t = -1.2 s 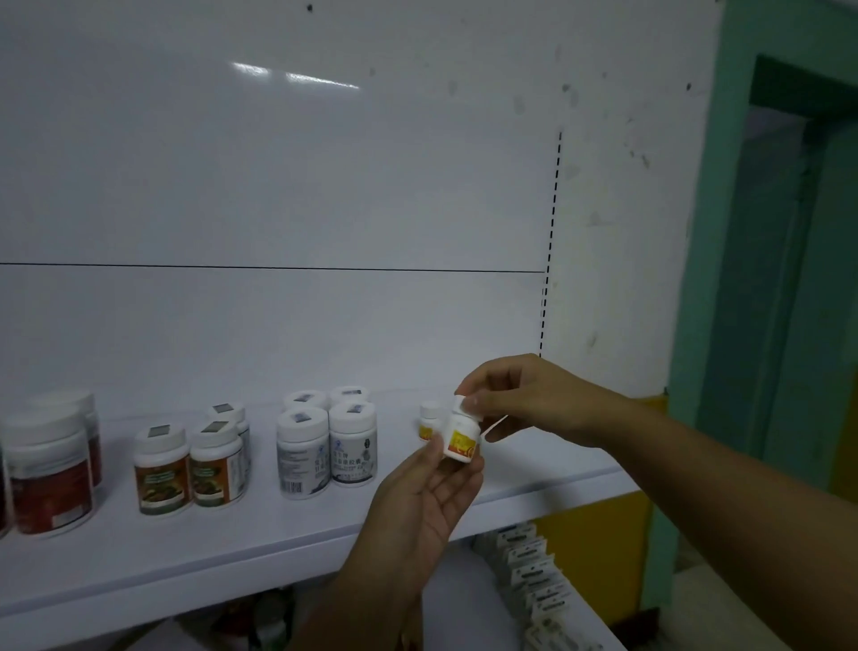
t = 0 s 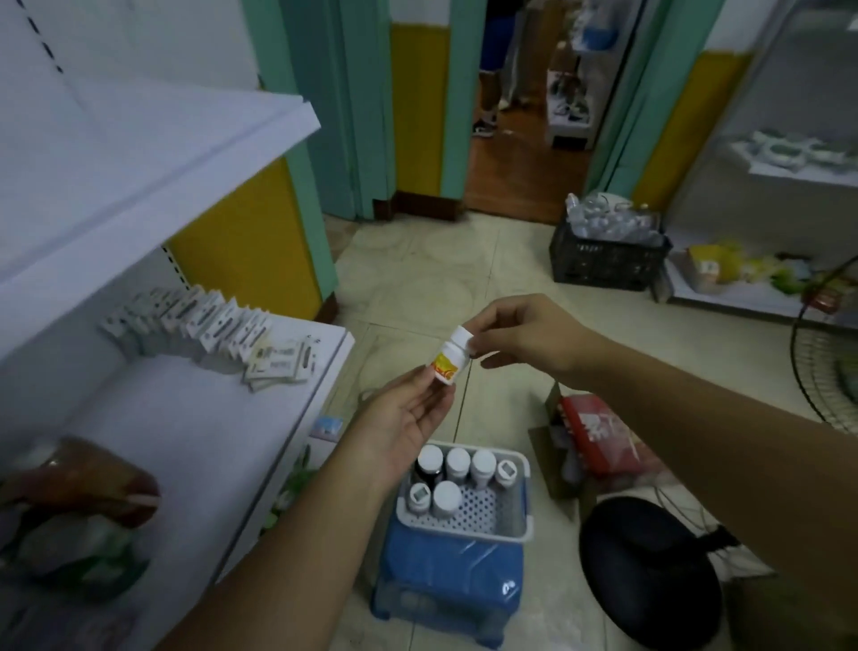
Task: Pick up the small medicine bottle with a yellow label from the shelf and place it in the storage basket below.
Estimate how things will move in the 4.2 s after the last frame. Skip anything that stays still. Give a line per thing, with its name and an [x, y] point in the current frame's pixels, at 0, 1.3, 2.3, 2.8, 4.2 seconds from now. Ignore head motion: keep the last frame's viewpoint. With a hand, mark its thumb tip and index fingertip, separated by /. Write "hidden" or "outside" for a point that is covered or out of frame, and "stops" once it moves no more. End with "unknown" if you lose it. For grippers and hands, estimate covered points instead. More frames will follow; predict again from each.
small white medicine bottle with yellow label: [452, 356] [521, 508] stops
small white medicine bottle with yellow label: outside outside outside outside [528, 404]
left hand: [436, 370]/[445, 369] [444, 378]/[418, 323] outside outside [510, 411]/[518, 402]
right hand: [471, 347]/[464, 341] [470, 412]/[446, 357] outside outside [555, 404]/[554, 384]

